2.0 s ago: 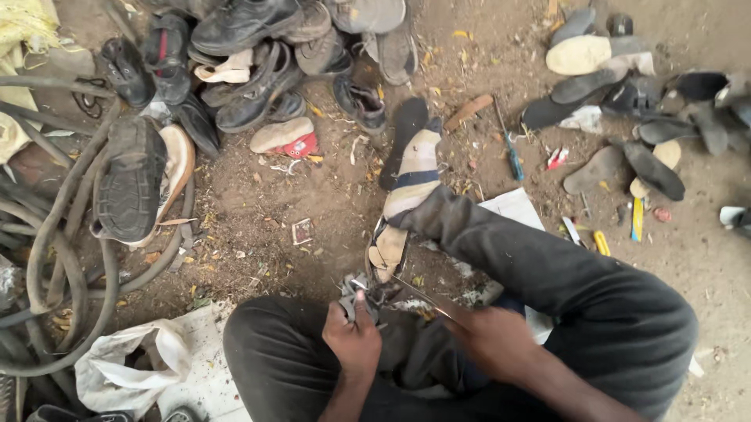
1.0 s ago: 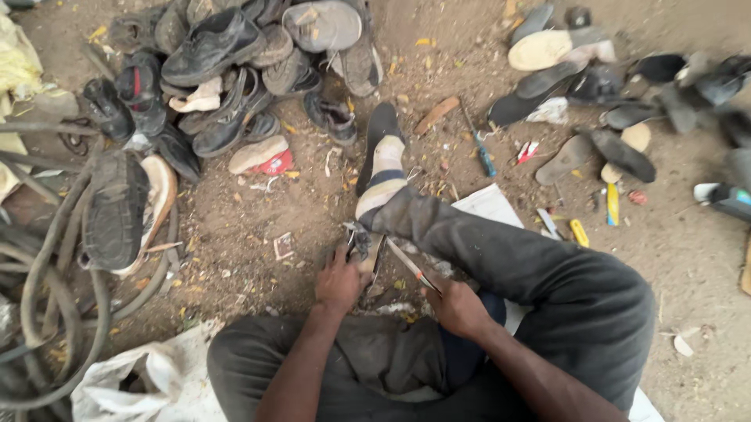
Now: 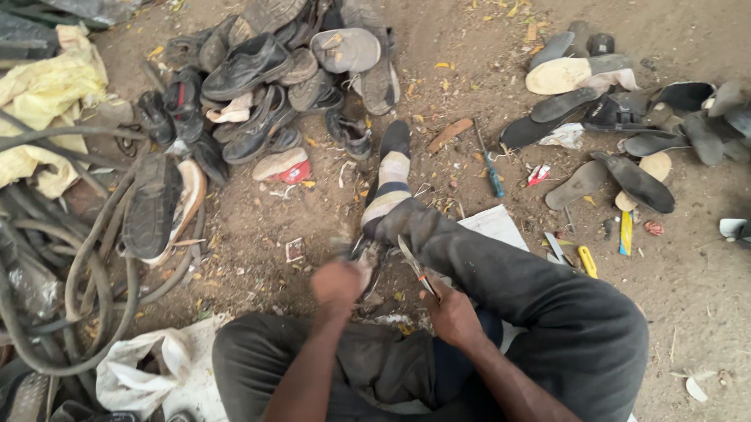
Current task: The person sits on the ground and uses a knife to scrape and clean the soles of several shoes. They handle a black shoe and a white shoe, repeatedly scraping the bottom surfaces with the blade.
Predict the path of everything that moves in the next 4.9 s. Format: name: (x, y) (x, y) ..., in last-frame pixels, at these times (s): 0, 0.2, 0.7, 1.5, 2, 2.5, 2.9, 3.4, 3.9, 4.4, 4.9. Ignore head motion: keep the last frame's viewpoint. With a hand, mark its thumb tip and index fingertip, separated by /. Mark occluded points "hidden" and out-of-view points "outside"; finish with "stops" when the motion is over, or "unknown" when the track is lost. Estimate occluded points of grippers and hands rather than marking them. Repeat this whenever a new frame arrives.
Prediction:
knife with red-banded handle: (418, 270) (406, 281) (368, 305) (366, 339) (408, 301) (406, 297) (403, 280) (405, 276) (407, 281) (396, 293) (385, 301)
black lace-up shoe: (151, 205) (151, 205) (151, 205) (151, 205) (151, 205) (148, 202) (280, 257) (330, 245) (347, 256) stops
grey shoe upper scrap: (352, 258) (418, 180) hidden hidden hidden hidden hidden hidden hidden hidden hidden
dark sole with tan lining: (370, 267) (370, 267) (344, 271) hidden hidden hidden hidden hidden hidden hidden hidden
left hand: (348, 261)/(343, 270) (423, 212)/(408, 185) (350, 281)/(337, 280) (300, 309)/(288, 296) outside (181, 226)/(151, 219) (321, 269)/(328, 281) (317, 260)/(316, 244) (338, 282)/(350, 249) (348, 288)/(346, 281) (350, 296)/(348, 291)
right hand: (423, 297)/(426, 278) (411, 304)/(414, 299) (362, 234)/(364, 209) (378, 343)/(375, 313) (426, 327)/(423, 304) (406, 303)/(404, 285) (410, 301)/(412, 289) (414, 303)/(418, 278) (412, 304)/(415, 290) (406, 312)/(406, 290) (391, 315)/(390, 291)

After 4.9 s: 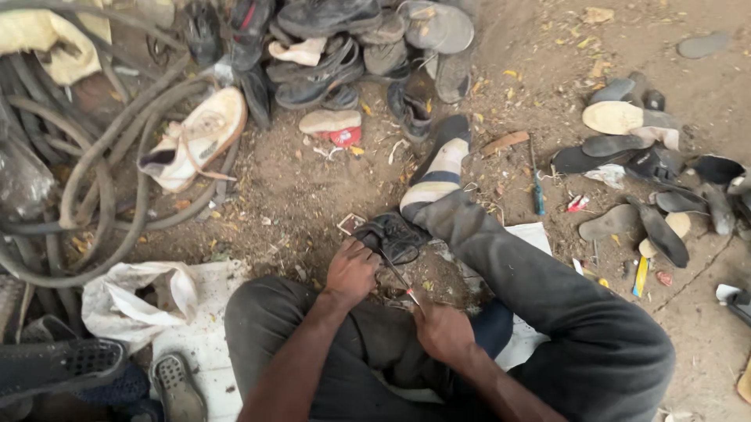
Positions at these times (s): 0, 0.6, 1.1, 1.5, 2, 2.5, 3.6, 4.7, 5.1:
knife with red-banded handle: (406, 287) (385, 275) (384, 303) (410, 309) (416, 320) (425, 303) (406, 263) (405, 293) (382, 309)
black lace-up shoe: (390, 239) (387, 241) (388, 241) (404, 254) (419, 263) (429, 265) (345, 242) (364, 242) (384, 244)
left hand: (374, 274)/(373, 269) (378, 267)/(375, 260) (378, 266)/(377, 258) (412, 273)/(403, 264) (428, 272)/(427, 273) (437, 252)/(437, 258) (397, 237)/(383, 244) (381, 225)/(381, 224) (391, 239)/(369, 239)
right hand: (411, 302)/(411, 279) (400, 307)/(395, 282) (387, 308)/(379, 303) (401, 323)/(398, 328) (407, 350)/(410, 326) (406, 314)/(403, 306) (401, 283)/(400, 278) (408, 300)/(412, 287) (388, 330)/(388, 327)

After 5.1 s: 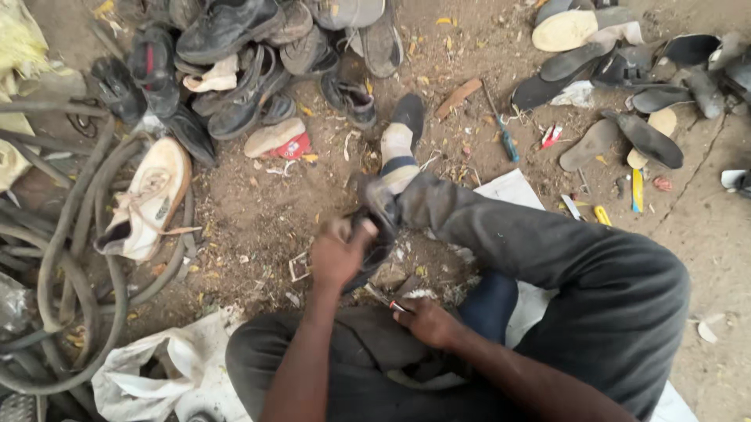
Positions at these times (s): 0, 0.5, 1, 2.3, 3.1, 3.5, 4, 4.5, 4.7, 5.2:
knife with red-banded handle: (387, 301) (413, 259) (409, 296) (392, 210) (388, 240) (412, 296) (394, 269) (408, 322) (395, 292) (410, 249)
black lace-up shoe: (367, 238) (379, 217) (377, 233) (366, 236) (354, 248) (338, 261) (349, 275) (337, 315) (305, 354) (372, 225)
left hand: (370, 232)/(350, 238) (395, 226)/(387, 243) (374, 232)/(376, 235) (376, 207)/(364, 207) (363, 222)/(350, 221) (339, 238)/(322, 240) (353, 252)/(338, 252) (324, 294)/(313, 293) (250, 343)/(240, 352) (370, 201)/(357, 194)
right hand: (398, 320)/(399, 316) (410, 275)/(415, 275) (406, 314)/(408, 311) (399, 224)/(399, 211) (397, 256)/(396, 249) (427, 309)/(416, 301) (413, 292)/(406, 269) (418, 329)/(410, 316) (415, 310)/(406, 289) (421, 266)/(420, 256)

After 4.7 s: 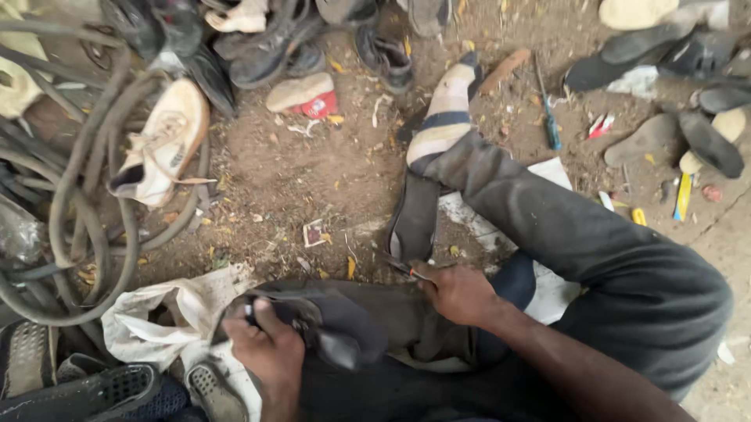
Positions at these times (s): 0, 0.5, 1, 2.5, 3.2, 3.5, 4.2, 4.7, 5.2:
knife with red-banded handle: (407, 270) (427, 227) (418, 229) (448, 219) (420, 250) (416, 241) (439, 239) (392, 217) (411, 224)
black lace-up shoe: (315, 326) (388, 193) (392, 189) hidden hidden hidden outside stops
white sneaker: (161, 143) (161, 143) (161, 143) (161, 143) (156, 134) (157, 134) (377, 176) (381, 183) (382, 188)
black shoe sole: (414, 218) (414, 218) (414, 218) (378, 232) hidden hidden hidden hidden hidden
left hand: (258, 303)/(247, 310) (393, 172)/(380, 163) (405, 212)/(383, 160) (349, 246)/(348, 239) (189, 189)/(150, 172) (194, 174)/(163, 165) (374, 200)/(371, 187) (378, 231)/(377, 219) (377, 235)/(379, 229)
right hand: (426, 291)/(418, 268) (436, 245)/(436, 235) (425, 243)/(424, 236) (455, 241)/(458, 217) (432, 266)/(431, 251) (434, 261)/(434, 244) (449, 265)/(449, 241) (419, 241)/(414, 221) (424, 267)/(416, 245)

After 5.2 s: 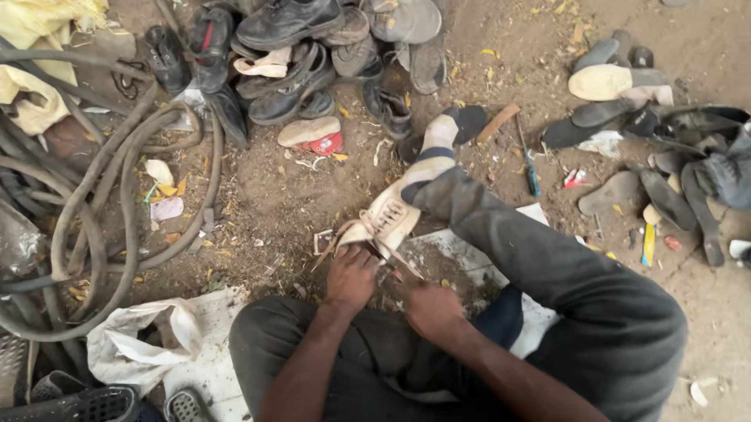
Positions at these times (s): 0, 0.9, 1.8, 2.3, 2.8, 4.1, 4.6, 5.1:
knife with red-banded handle: (401, 260) (399, 292) (419, 318) (418, 317) (417, 316) (389, 285) (415, 265) (400, 286)
white sneaker: (378, 223) (388, 225) (425, 249) (433, 247) (426, 246) (352, 250) (383, 248) (378, 251)
left hand: (370, 269)/(372, 263) (382, 269)/(373, 263) (428, 265)/(431, 269) (443, 248)/(445, 247) (404, 270)/(406, 268) (366, 229)/(356, 217) (416, 248)/(399, 241) (382, 237)/(377, 238)
right hand: (412, 302)/(405, 281) (403, 302)/(402, 287) (420, 325)/(418, 321) (393, 329)/(385, 325) (416, 338)/(414, 342) (391, 308)/(396, 296) (415, 281)/(416, 278) (400, 309)/(403, 298)

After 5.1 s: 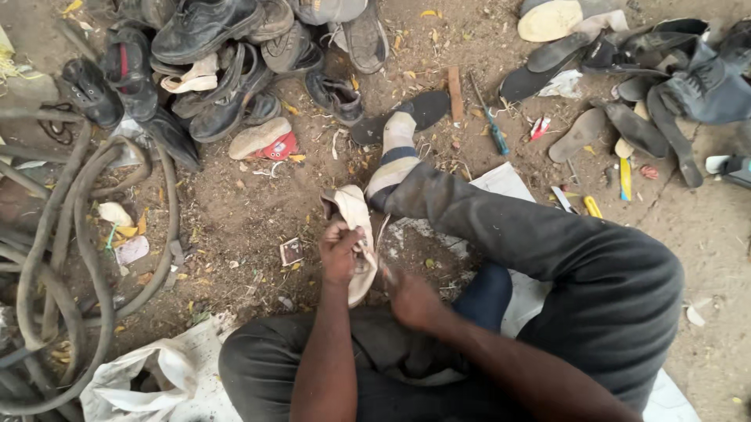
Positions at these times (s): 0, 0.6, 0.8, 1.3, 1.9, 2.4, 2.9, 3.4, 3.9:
knife with red-banded handle: (387, 272) (402, 306) (431, 300) (428, 314) (437, 307) (434, 324) (418, 313) (394, 260) (372, 211)
white sneaker: (354, 244) (361, 235) (377, 234) (381, 234) (393, 242) (390, 240) (392, 241) (361, 247) (364, 262)
left hand: (358, 227)/(353, 229) (384, 263)/(371, 272) (399, 259)/(399, 268) (401, 257)/(403, 270) (408, 260)/(414, 266) (401, 254)/(403, 253) (389, 259)/(398, 257) (364, 251)/(345, 223) (368, 217)/(358, 215)
right hand: (391, 294)/(393, 283) (409, 328)/(408, 319) (448, 331)/(451, 312) (431, 329)/(430, 311) (438, 334)/(443, 343) (429, 340)/(432, 341) (412, 319)/(416, 314) (387, 309)/(392, 310) (384, 237)/(378, 214)

